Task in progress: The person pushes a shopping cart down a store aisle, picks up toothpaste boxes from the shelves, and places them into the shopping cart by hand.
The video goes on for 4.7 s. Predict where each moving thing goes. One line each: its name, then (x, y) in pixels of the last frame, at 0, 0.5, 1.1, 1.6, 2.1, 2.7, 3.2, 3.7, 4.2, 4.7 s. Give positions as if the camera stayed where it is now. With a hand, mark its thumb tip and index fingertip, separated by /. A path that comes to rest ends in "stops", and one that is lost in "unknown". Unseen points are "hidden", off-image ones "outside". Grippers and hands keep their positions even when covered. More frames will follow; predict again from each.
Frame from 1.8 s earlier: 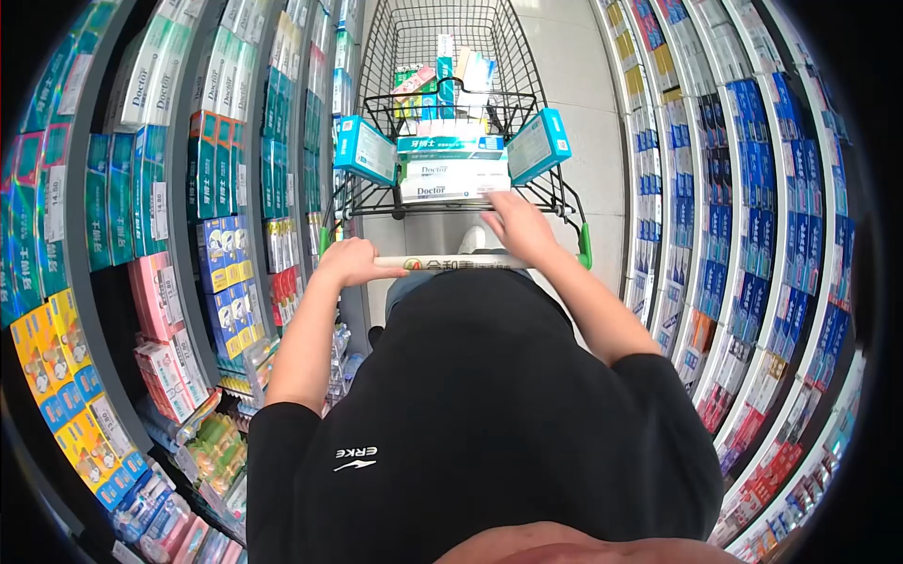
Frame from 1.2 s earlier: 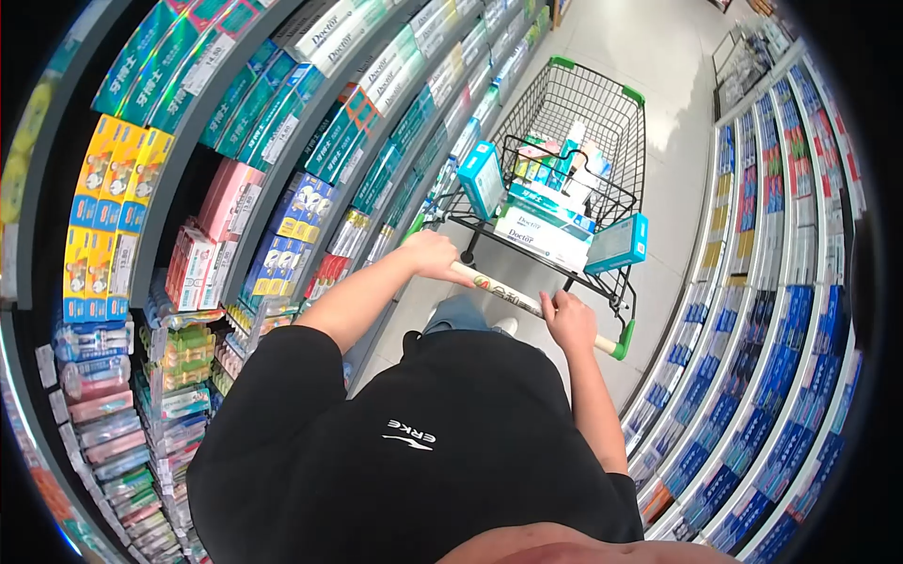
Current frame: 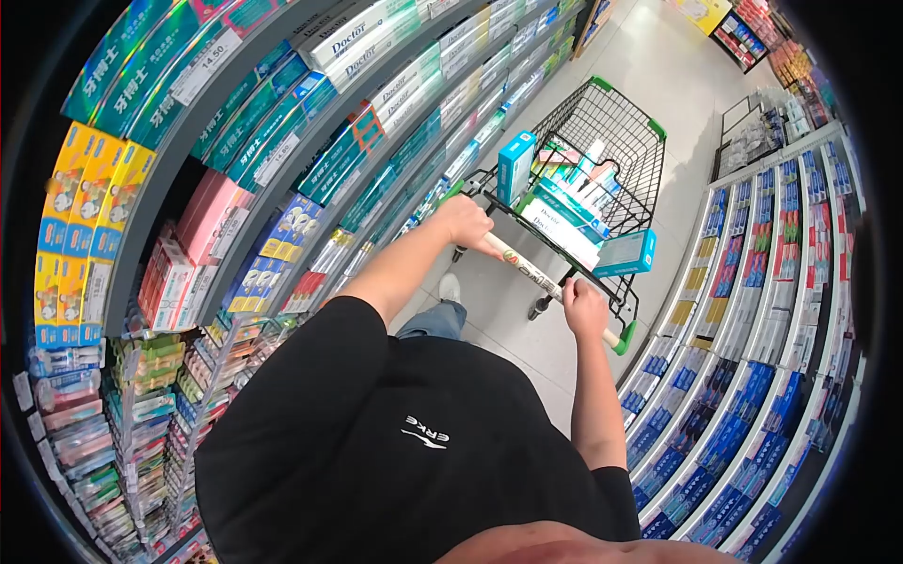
wire shopping cart with green trim: (581, 195) (583, 166) (586, 151) (588, 138) (610, 132) (604, 147) (609, 139) (618, 123) (627, 114) (626, 105)
white and green Doctor toothpaste box: (360, 31) (360, 31) (374, 23) (385, 39) (536, 231) (572, 188) (607, 141) stops
left hand: (495, 263)/(468, 234) (517, 232)/(489, 207) (376, 34)/(352, 1) (361, 54)/(360, 22) (517, 198)/(536, 174) (525, 170)/(504, 176) (520, 166)/(508, 170) (537, 144)/(525, 148) (554, 120)/(544, 125) (569, 108)/(558, 113)
right hand: (569, 282)/(576, 297) (586, 252)/(592, 268) (597, 231)/(604, 247) (595, 225)/(602, 241) (581, 229)/(605, 187) (607, 196)/(617, 182) (598, 217)/(603, 224) (601, 200)/(611, 218) (617, 176)/(624, 195) (631, 157)/(637, 175)

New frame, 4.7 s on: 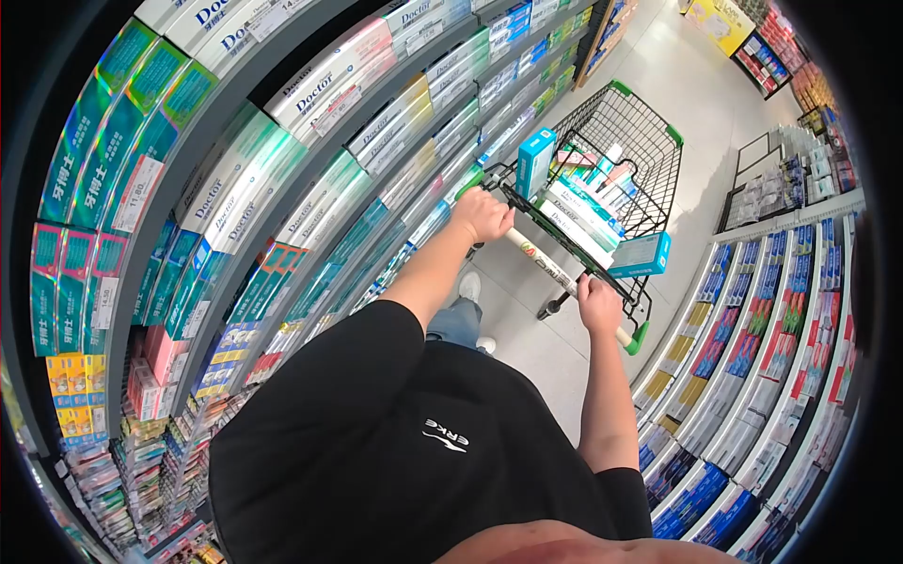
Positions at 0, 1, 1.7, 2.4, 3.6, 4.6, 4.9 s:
wire shopping cart with green trim: (593, 200) (597, 173) (614, 157) (611, 166) (625, 159) (645, 150) (651, 147)
white and pink Doctor toothpaste box: (327, 73) (341, 60) (556, 209) (596, 193) (648, 157) stops
white and blue Doctor toothpaste box: (420, 17) (420, 17) (420, 17) (420, 17) (420, 17) (427, 13) (439, 21)
left hand: (509, 212)/(496, 218) (336, 70)/(299, 67) (544, 199)/(535, 171) (541, 221)/(518, 198) (568, 218)/(545, 197) (442, 2)/outside (465, 17)/(425, 12)
right hand: (583, 276)/(590, 295) (596, 251)/(603, 270) (603, 242)/(621, 225) (621, 208)/(633, 199) (608, 236)/(607, 259) (638, 207)/(637, 230) (643, 203)/(642, 226)

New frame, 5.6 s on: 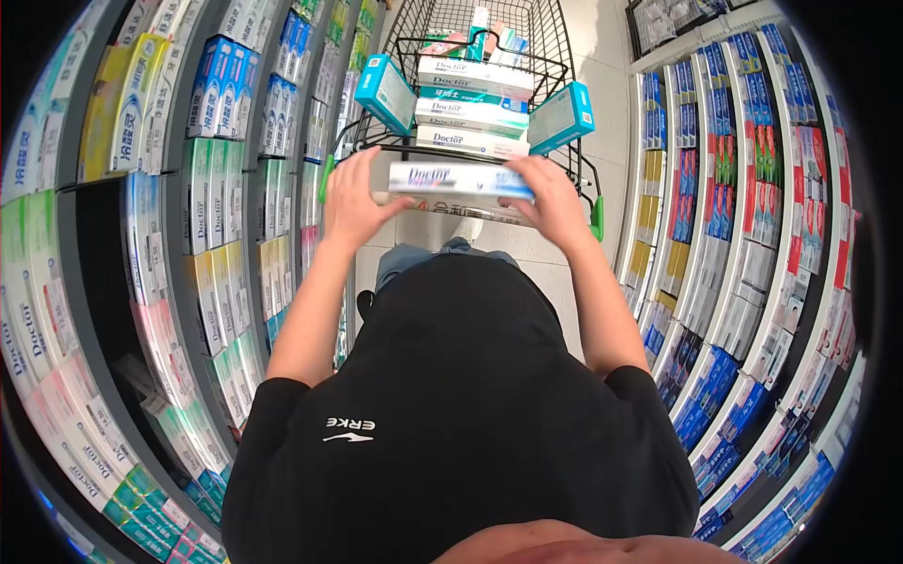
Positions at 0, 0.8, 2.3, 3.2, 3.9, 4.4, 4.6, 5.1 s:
wire shopping cart with green trim: (476, 87) (477, 78) (471, 15) (464, 1) outside stops
white and blue Doctor toothpaste box: (460, 179) (476, 89) (483, 20) stops
yellow toothpaste box: (138, 102) (138, 102) (138, 102) (141, 95) (294, 59) (463, 59) (469, 41) (472, 25)
left hand: (414, 200)/(385, 159) (396, 183)/(370, 187) (407, 94)/(381, 102) (142, 115)/(109, 114) (261, 73)/(236, 50) (414, 42)/(415, 8) (420, 26)/(415, 5) (419, 20)/outside
right hand: (505, 200)/(511, 166) (502, 125)/(509, 104) (504, 89)/(525, 103) (496, 56)/(517, 71) (496, 57)/(510, 61) (498, 40)/(489, 11) (505, 28)/(502, 6) (510, 28)/(513, 6)

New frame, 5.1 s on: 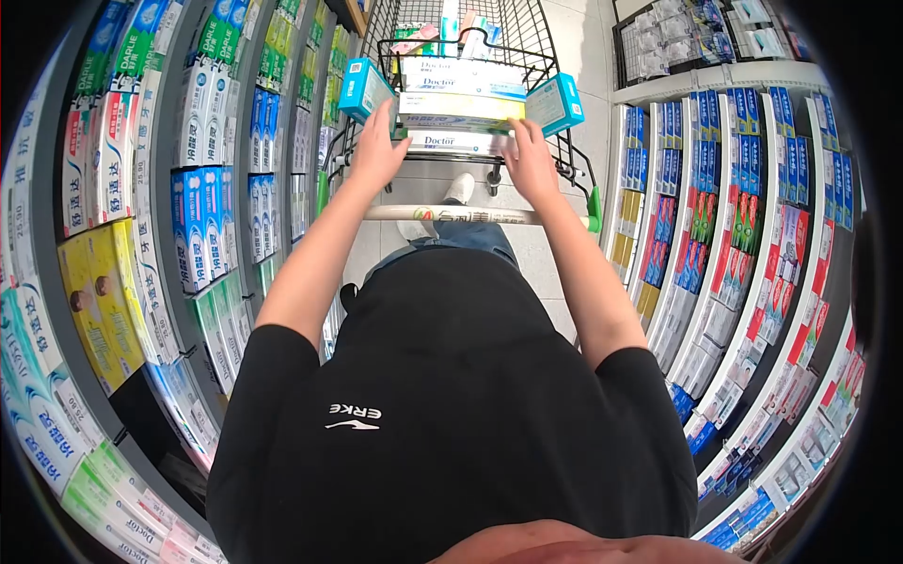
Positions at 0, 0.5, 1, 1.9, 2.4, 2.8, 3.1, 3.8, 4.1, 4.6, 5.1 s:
wire shopping cart with green trim: (459, 85) (446, 75) (449, 60) (464, 50) (468, 51) (467, 33) (472, 19) outside outside outside outside
yellow toothpaste box: (461, 107) (466, 83) stops
red and white Sensodyne toothpaste box: (119, 155) (119, 155) (116, 135) (461, 111) (467, 49) outside stops
left hand: (409, 138)/(393, 103) (236, 177)/(208, 163) (109, 164)/(92, 182) (420, 163)/(381, 131) (421, 167)/(386, 183) (420, 154)/(388, 172) (417, 133)/(394, 147) (423, 62)/(406, 75) (422, 30)/(405, 46) outside (140, 34)/(105, 73)
right hand: (510, 148)/(517, 119) (497, 189)/(506, 193) (506, 165)/(517, 175) (509, 131)/(517, 104) (521, 57)/(524, 37) (526, 145)/(536, 153) (525, 130)/(539, 142) (534, 68)/(547, 81) (530, 37)/(543, 51) (521, 2)/(536, 17) outside/(534, 3)

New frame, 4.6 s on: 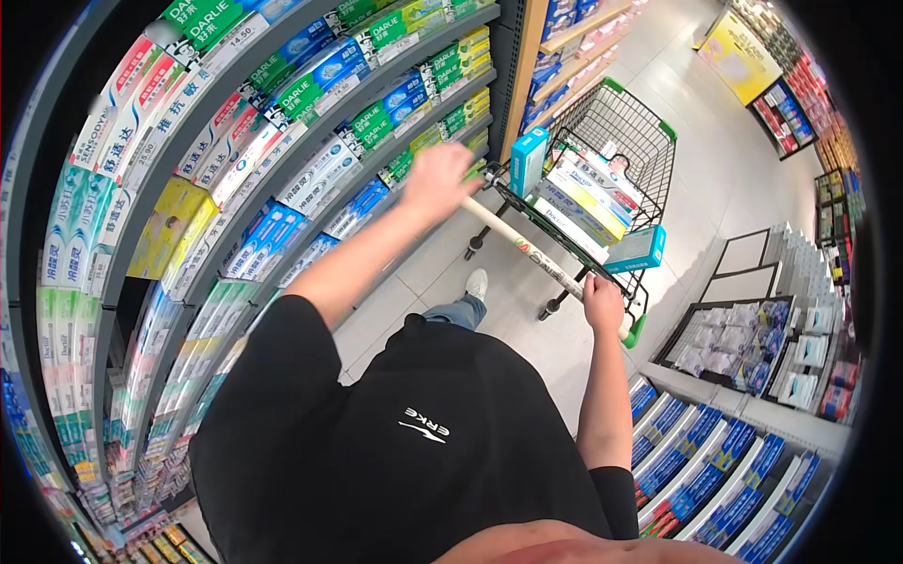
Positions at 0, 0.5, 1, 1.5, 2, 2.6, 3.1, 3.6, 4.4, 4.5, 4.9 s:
wire shopping cart with green trim: (593, 197) (593, 182) (597, 166) (597, 166) (595, 165) (599, 162) (613, 158) (636, 135) stops
blue and green Darlie toothpaste box: (316, 82) (321, 78) (494, 175) (592, 179) (641, 126) stops
green and yellow Darlie toothpaste box: (402, 25) (402, 25) (402, 25) (402, 25) (402, 25) (402, 25) (407, 21) (447, 54) (582, 144) (604, 137) (629, 130)
green and yellow Darlie toothpaste box: hidden hidden hidden outside outside outside outside (502, 5) hidden hidden hidden
left hand: (478, 182)/(469, 154) (315, 84)/(277, 86) (478, 180)/(472, 147) (531, 188)/(523, 159) (520, 215)/(492, 199) (526, 211)/(499, 195) (420, 15)/(390, 3) (461, 53)/(436, 33) (582, 149)/(565, 107) (567, 131)/(545, 101) unknown
right hand: (589, 275)/(592, 292) (596, 259)/(602, 278) (573, 237)/(597, 201) (609, 193)/(623, 180) (607, 201)/(612, 201) (571, 235)/(583, 257) (595, 210)/(606, 232) (622, 163)/(632, 144) (619, 154)/(622, 135) (635, 155)/(641, 140) (656, 154)/(664, 136)

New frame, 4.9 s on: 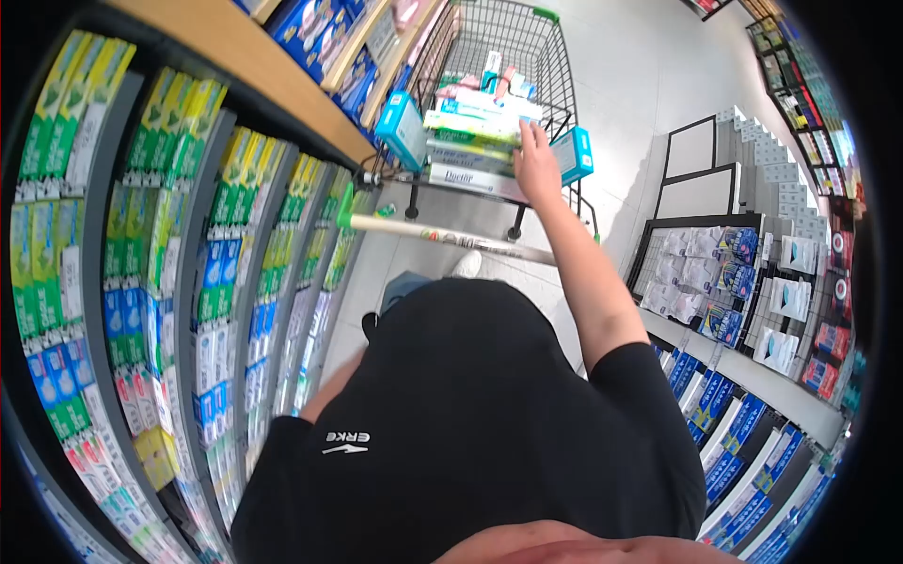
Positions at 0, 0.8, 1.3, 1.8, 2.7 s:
right hand: (518, 152)/(522, 122) (541, 323)/(544, 324) (545, 319)/(546, 319) (540, 310)/(542, 311) (407, 299)/(382, 220)

